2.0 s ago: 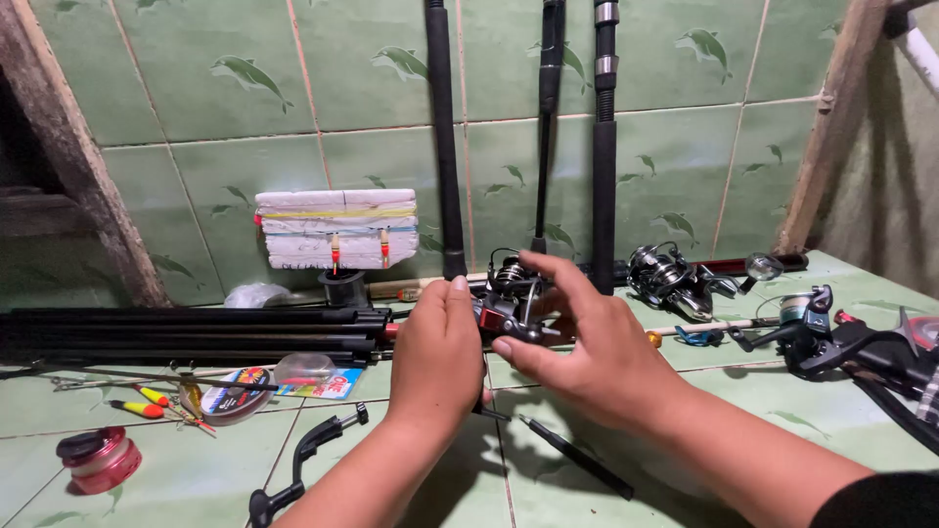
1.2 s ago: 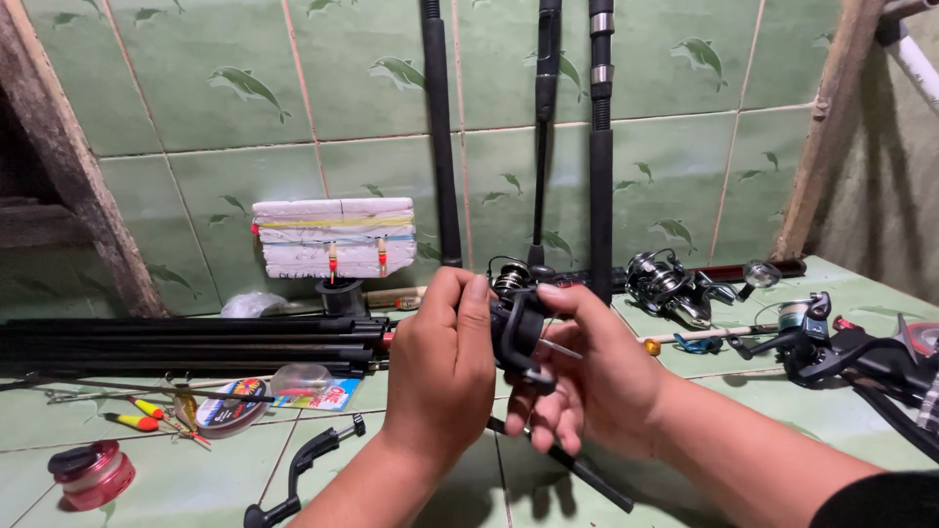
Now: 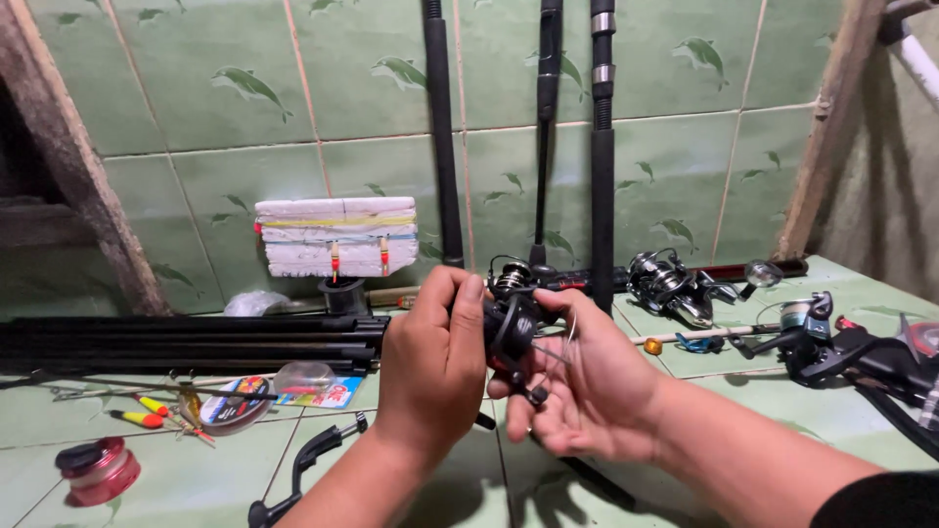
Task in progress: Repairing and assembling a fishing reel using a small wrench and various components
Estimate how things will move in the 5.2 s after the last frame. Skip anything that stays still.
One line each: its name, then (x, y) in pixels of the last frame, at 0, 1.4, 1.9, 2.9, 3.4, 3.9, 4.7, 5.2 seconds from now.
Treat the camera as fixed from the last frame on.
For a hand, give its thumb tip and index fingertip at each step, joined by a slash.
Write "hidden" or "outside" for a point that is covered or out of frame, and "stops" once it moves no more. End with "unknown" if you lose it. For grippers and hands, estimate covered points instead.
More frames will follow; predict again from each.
black spinning reel body without spool: (509, 331) (453, 314) (448, 312) (441, 303) (451, 303) (468, 316) (472, 321) (456, 315)
small silver wrench: hidden (535, 370) (536, 387) (540, 388) (546, 315) (511, 320) (501, 330) (513, 352)
left hand: (473, 289)/(482, 306) (418, 281)/(438, 305) (417, 269)/(438, 314) (465, 300)/(429, 292) (486, 313)/(448, 291) (501, 335)/(459, 298) (487, 341)/(480, 297) (467, 335)/(459, 282)
right hand: (548, 295)/(508, 396) (553, 387)/(554, 378) (556, 394)/(569, 390) (557, 393)/(571, 399) (562, 321)/(556, 318) (527, 324)/(517, 321) (518, 339)/(510, 336) (507, 339)/(492, 330)

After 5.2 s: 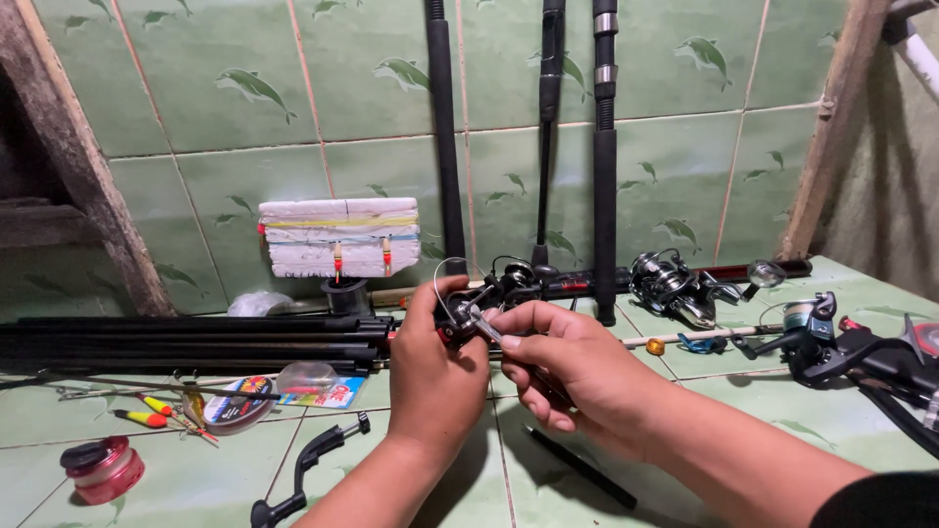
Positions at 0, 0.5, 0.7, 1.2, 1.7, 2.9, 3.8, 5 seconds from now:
black spinning reel body without spool: (459, 318) (454, 315) (438, 308) (470, 325) (453, 312) (476, 322) (475, 325) (454, 313)
small silver wrench: (516, 356) (501, 369) (498, 335) (514, 334) (492, 382) (518, 336) (528, 327) (513, 345)
left hand: (470, 339)/(462, 285) (473, 334)/(449, 273) (460, 317)/(443, 282) (497, 336)/(495, 296) (474, 331)/(454, 269) (495, 340)/(491, 293) (500, 337)/(494, 298) (464, 327)/(465, 287)
right hand: (511, 343)/(496, 334) (495, 350)/(478, 344) (516, 343)/(499, 337) (526, 334)/(510, 330) (493, 362)/(463, 353) (533, 339)/(523, 333) (553, 332)/(539, 323) (520, 341)/(497, 333)

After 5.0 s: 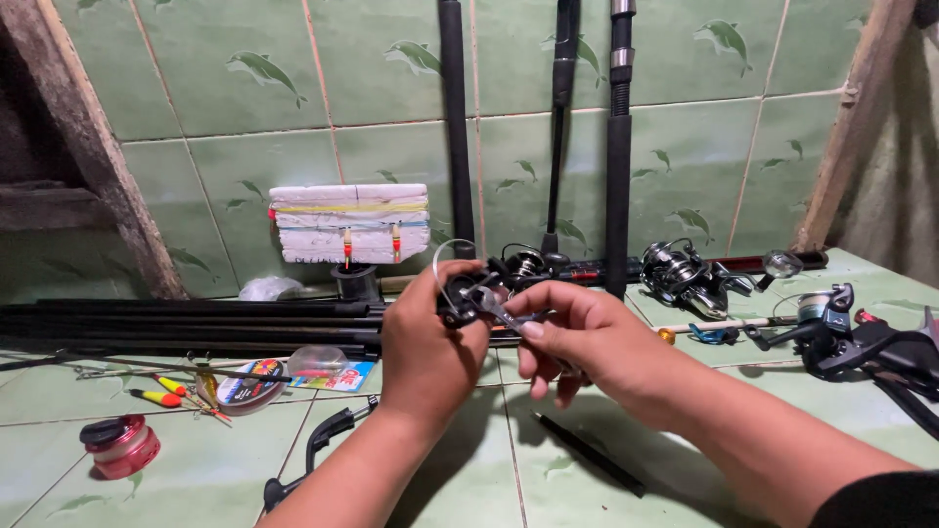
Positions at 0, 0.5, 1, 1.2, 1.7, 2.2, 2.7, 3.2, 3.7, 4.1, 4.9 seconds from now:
black spinning reel body without spool: (467, 298) (477, 305) (472, 299) (490, 308) (494, 309) (487, 306) (493, 305) (497, 304) (491, 303) (494, 308) (480, 303)
small silver wrench: (525, 331) (519, 378) (540, 348) (547, 334) (543, 343) (545, 372) (553, 337) (526, 395) (567, 351) (527, 328) (546, 343)
left hand: (476, 312)/(477, 272) (503, 305)/(494, 268) (503, 298)/(484, 269) (516, 309)/(507, 271) (503, 325)/(502, 276) (506, 311)/(496, 276) (512, 306)/(506, 274) (509, 311)/(508, 275) (512, 310)/(503, 277) (512, 313)/(511, 277) (509, 307)/(498, 274)
right hand: (532, 327)/(509, 319) (512, 351)/(504, 352) (534, 329)/(525, 331) (540, 323)/(532, 328) (539, 331)/(529, 341) (538, 343)/(531, 355) (542, 324)/(538, 334) (518, 345)/(523, 365) (549, 328)/(548, 339) (536, 332)/(538, 344) (532, 331)/(532, 343)

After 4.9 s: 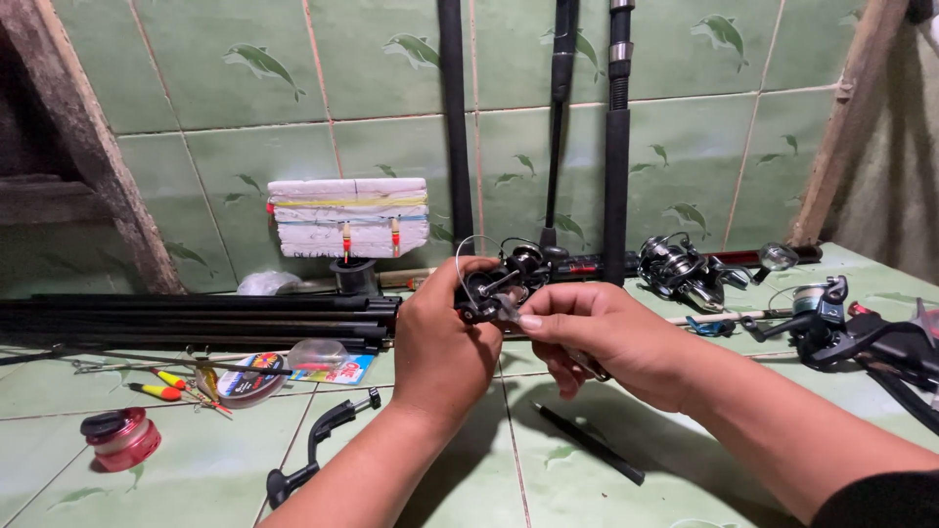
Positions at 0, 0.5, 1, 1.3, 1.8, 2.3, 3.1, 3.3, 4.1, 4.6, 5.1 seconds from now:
black spinning reel body without spool: (481, 296) (495, 302) (494, 299) (494, 302) (499, 300) (498, 303) (507, 315) (508, 314) (496, 300) (488, 295) (480, 302)
small silver wrench: (546, 336) (526, 306) (533, 385) (558, 337) (527, 386) (564, 338) (537, 310) (537, 309) (530, 382) (561, 377) (561, 377)
left hand: (510, 300)/(499, 267) (506, 310)/(512, 268) (491, 326)/(500, 270) (505, 305)/(508, 267) (503, 315)/(515, 270) (504, 313)/(509, 270) (521, 324)/(527, 286) (518, 326)/(526, 288) (483, 326)/(498, 273) (521, 308)/(486, 262) (448, 259)/(455, 263)
right hand: (532, 324)/(532, 336) (536, 316)/(537, 318) (521, 341)/(533, 352) (536, 313)/(540, 319) (516, 338)/(525, 351) (545, 323)/(553, 333) (546, 318)/(558, 320) (548, 314)/(563, 314) (523, 344)/(532, 363) (566, 353)/(572, 356) (550, 310)/(534, 290)

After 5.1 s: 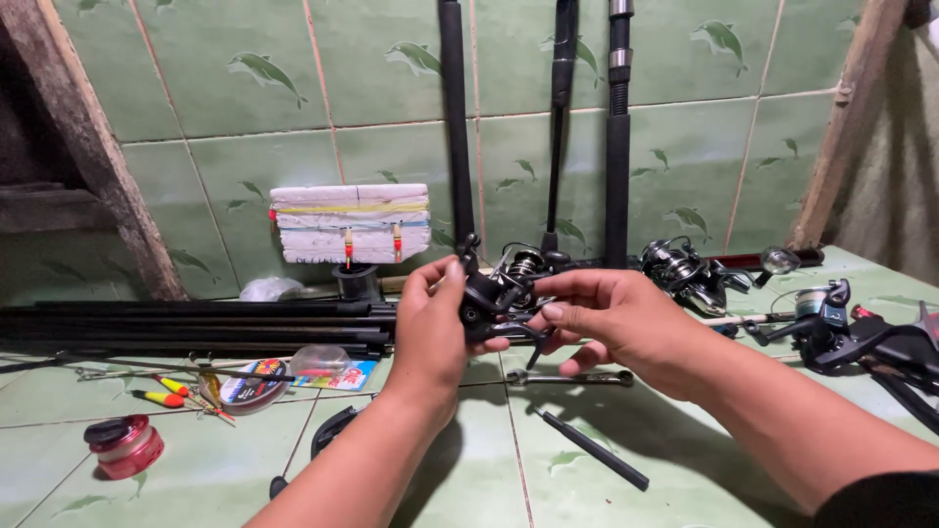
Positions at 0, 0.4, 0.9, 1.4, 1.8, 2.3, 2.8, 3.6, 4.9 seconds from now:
small silver wrench: (569, 378) (569, 378) (569, 378) (569, 378) (569, 378) (569, 378) (569, 378) (527, 395) (555, 413)
left hand: (449, 261)/(456, 266) (447, 272)/(441, 263) (449, 282)/(446, 291) (423, 284)/(462, 313) (421, 285)/(455, 303) (432, 276)/(466, 298) (433, 275)/(458, 307) stops
right hand: (550, 311)/(534, 292) (546, 316)/(537, 286) (526, 343)/(516, 299) (571, 306)/(548, 256) (570, 340)/(544, 350) (558, 334)/(526, 295) (580, 292)/(559, 274) (554, 376)/(543, 389) (574, 347)/(551, 359)

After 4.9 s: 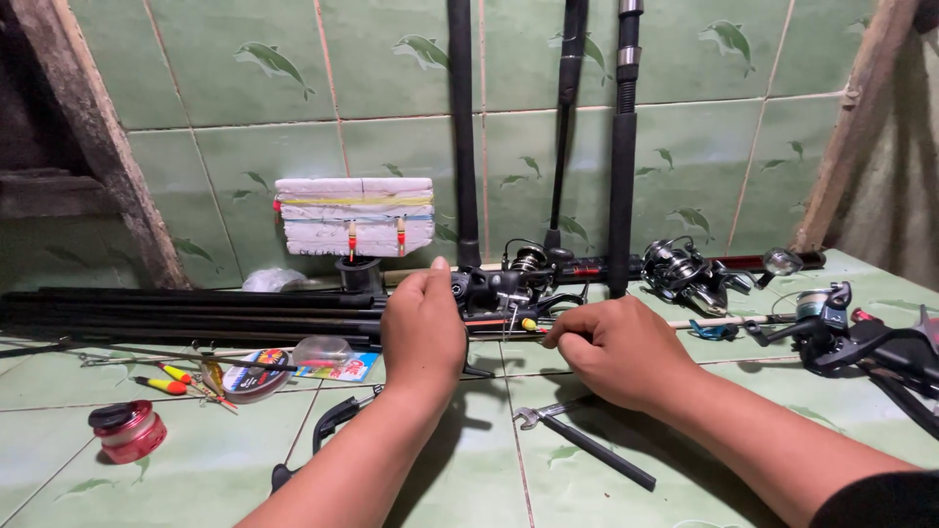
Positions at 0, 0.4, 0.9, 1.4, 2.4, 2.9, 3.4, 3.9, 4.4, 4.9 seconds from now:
black spinning reel body without spool: (474, 292) (479, 298) (482, 302) (485, 301) (487, 290) (490, 350) (491, 360) (491, 360) (491, 360) hidden
left hand: (438, 267)/(461, 298) (442, 272)/(463, 300) (444, 270)/(464, 297) (444, 269)/(463, 297) (449, 281)/(477, 286) (430, 309)/(446, 297) (437, 316)/(450, 312) (333, 342)/(331, 351) (284, 347)/(277, 353) (111, 333)/(121, 363)
right hand: (579, 344)/(555, 355) (574, 327)/(525, 311) (555, 361)/(520, 341) (571, 332)/(537, 275) (537, 334)/(530, 324) (556, 354)/(543, 335) (580, 360)/(543, 349) (524, 355)/(501, 346) (550, 309)/(520, 296) (297, 373)/(281, 358)

